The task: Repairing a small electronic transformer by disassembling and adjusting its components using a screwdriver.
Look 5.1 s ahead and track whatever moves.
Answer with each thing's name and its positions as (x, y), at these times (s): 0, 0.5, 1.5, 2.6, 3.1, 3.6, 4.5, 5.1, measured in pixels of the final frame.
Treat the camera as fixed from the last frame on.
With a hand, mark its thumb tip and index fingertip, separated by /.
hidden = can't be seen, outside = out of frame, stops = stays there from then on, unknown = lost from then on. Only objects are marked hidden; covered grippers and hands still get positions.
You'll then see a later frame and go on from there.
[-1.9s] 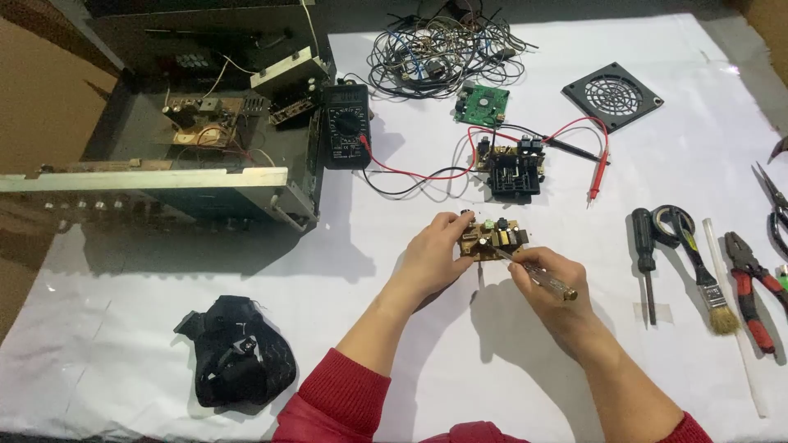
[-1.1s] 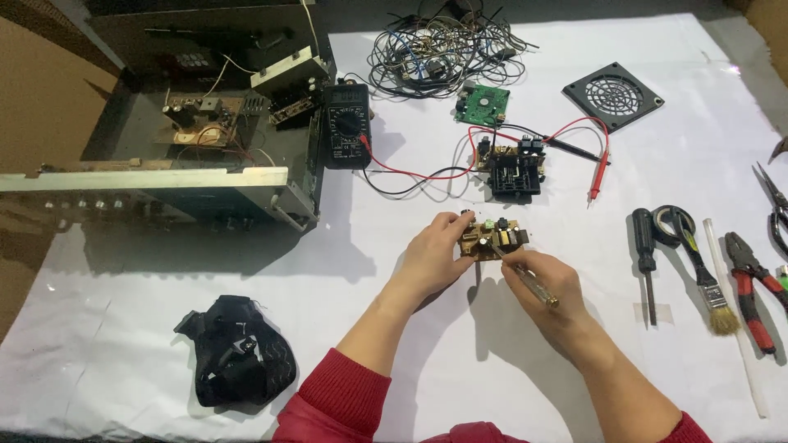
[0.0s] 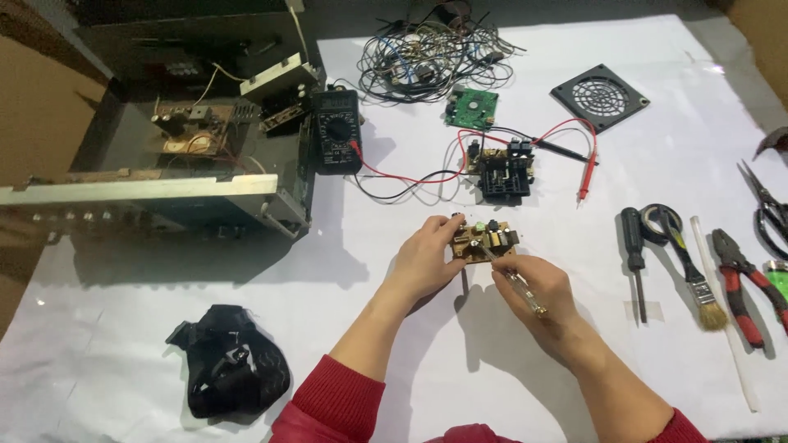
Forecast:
clear-handled tester screwdriver: (517, 284) (615, 240) hidden (619, 269) stops
black-handled screwdriver: (634, 251) (634, 251) (574, 210) (522, 227) (510, 234) (532, 236) (538, 230) (554, 232)
right hand: (490, 277)/(489, 266) (602, 246)/(624, 283) (572, 222)/(583, 202) (505, 233)/(516, 222) (501, 239)/(506, 231) (516, 235)/(521, 229) (525, 226)/(527, 223) (540, 226)/(544, 226)

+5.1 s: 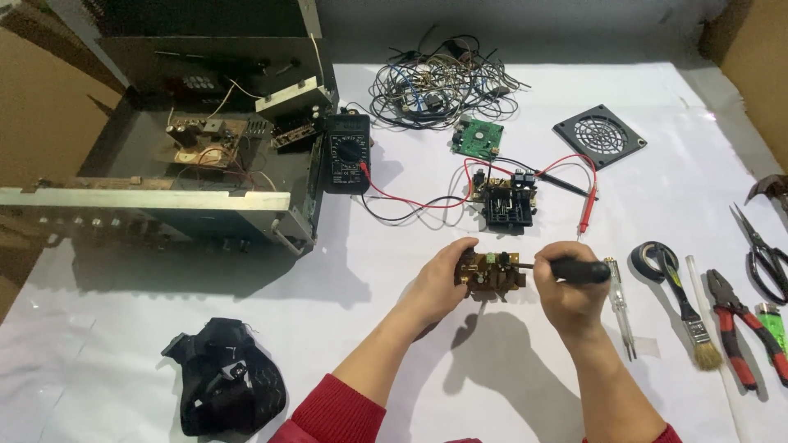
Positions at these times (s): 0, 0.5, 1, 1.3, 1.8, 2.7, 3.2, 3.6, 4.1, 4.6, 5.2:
black-handled screwdriver: (564, 268) (559, 265) (561, 270) (554, 269) (562, 276) (556, 284) (548, 285) (551, 290) (535, 290) (532, 289) (528, 285)
right hand: (543, 257)/(547, 257) (535, 252)/(542, 255) (535, 250)/(542, 258) (532, 251)/(538, 260) (534, 257)/(542, 264) (518, 264)/(528, 272) (516, 265)/(527, 277) (513, 269)/(525, 282) (501, 270)/(513, 285) (498, 269)/(513, 285) (493, 280)/(506, 284)

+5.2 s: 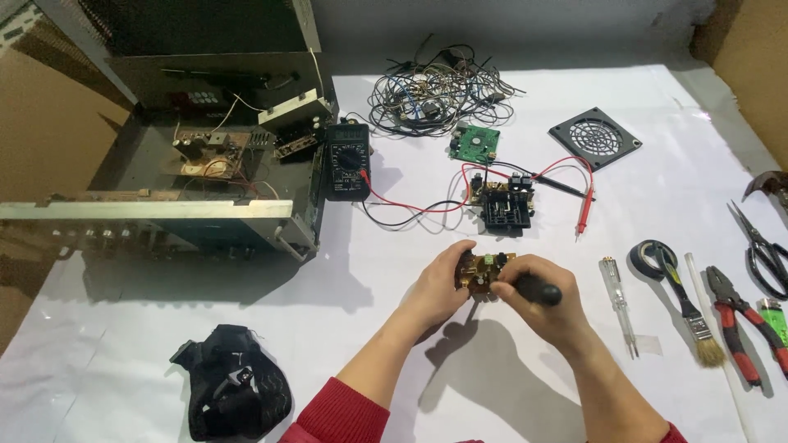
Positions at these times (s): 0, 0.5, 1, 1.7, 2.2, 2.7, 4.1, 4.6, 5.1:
black-handled screwdriver: (526, 285) (548, 286) (528, 287) (534, 282) (545, 279) (555, 278) (545, 283) (568, 275) (550, 274)
right hand: (491, 282)/(504, 285) (510, 270)/(521, 282) (493, 273)/(502, 283) (504, 267)/(511, 278) (513, 262)/(518, 276) (524, 259)/(527, 271) (515, 266)/(519, 278) (536, 259)/(540, 269) (518, 261)/(525, 272)

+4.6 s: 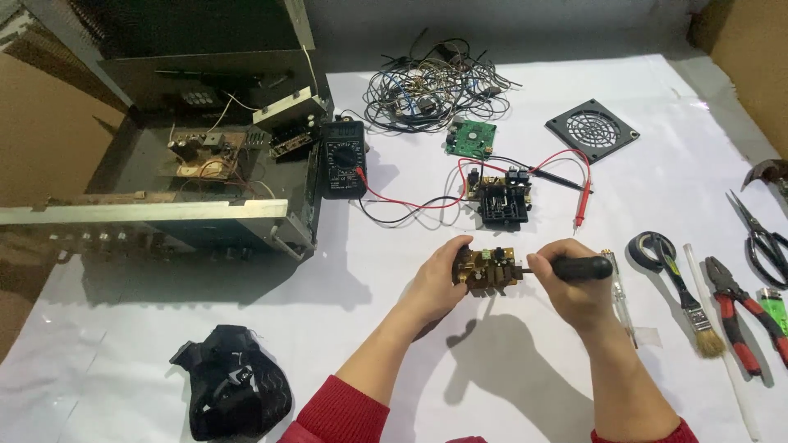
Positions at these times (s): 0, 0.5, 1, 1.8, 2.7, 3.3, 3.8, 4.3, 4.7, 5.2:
black-handled screwdriver: (566, 268) (548, 268) (572, 266) (544, 280) (529, 287) (526, 278) (513, 269) (511, 269) (512, 272) (529, 274)
right hand: (534, 253)/(538, 263) (516, 255)/(523, 267) (540, 245)/(544, 260) (503, 270)/(509, 275) (496, 273)/(501, 285) (491, 274)/(503, 269) (490, 272)/(499, 259) (488, 271)/(495, 264) (488, 271)/(494, 267) (496, 268)/(507, 259)

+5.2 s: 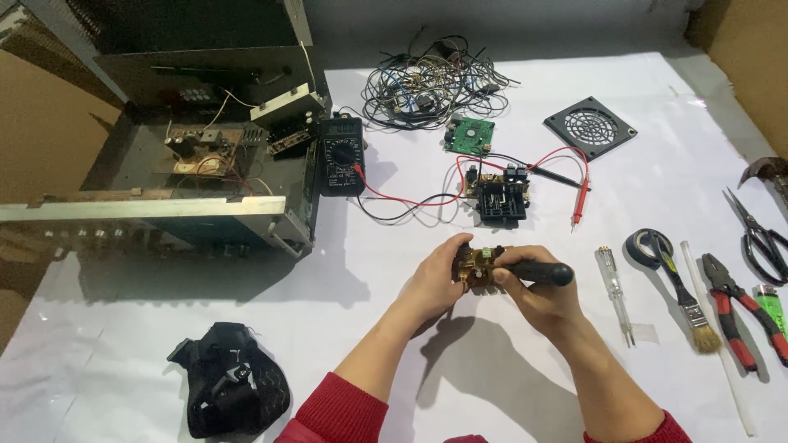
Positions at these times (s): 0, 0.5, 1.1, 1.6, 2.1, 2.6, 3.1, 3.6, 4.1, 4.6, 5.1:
black-handled screwdriver: (527, 271) (528, 268) (525, 266) (536, 262) (543, 259) (549, 257) (552, 255) (547, 256) (551, 261) (534, 265) (533, 270)
right hand: (494, 266)/(505, 257) (499, 263)/(505, 257) (503, 261)/(507, 261) (513, 257)/(518, 259) (522, 250)/(527, 255) (528, 248)/(535, 252) (533, 243)/(539, 249) (525, 248)/(530, 252) (523, 250)/(525, 255) (511, 257)/(515, 260) (508, 261)/(511, 264)

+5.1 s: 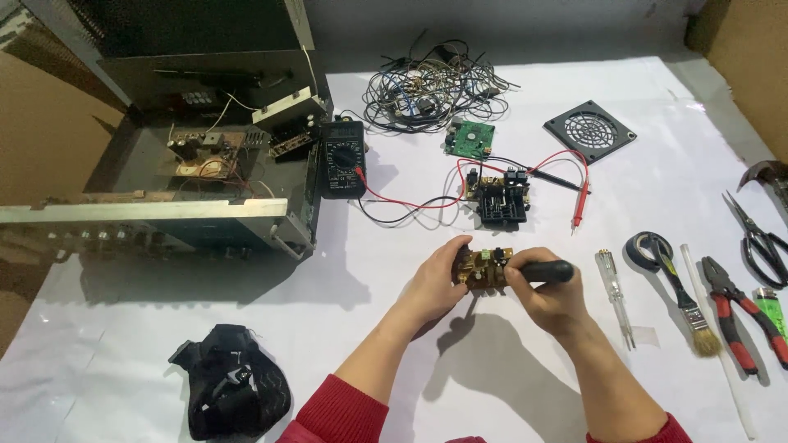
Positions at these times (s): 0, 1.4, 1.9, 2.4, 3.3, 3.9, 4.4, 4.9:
black-handled screwdriver: (533, 272) (545, 273) (537, 274) (523, 279) (524, 281) (521, 284) (524, 287) (505, 288)
right hand: (508, 263)/(511, 267) (512, 264)/(514, 266) (506, 264)/(508, 267) (496, 271)/(497, 274) (492, 276)/(501, 274) (491, 279)/(498, 282) (492, 283)/(499, 283) (480, 289)/(481, 286)

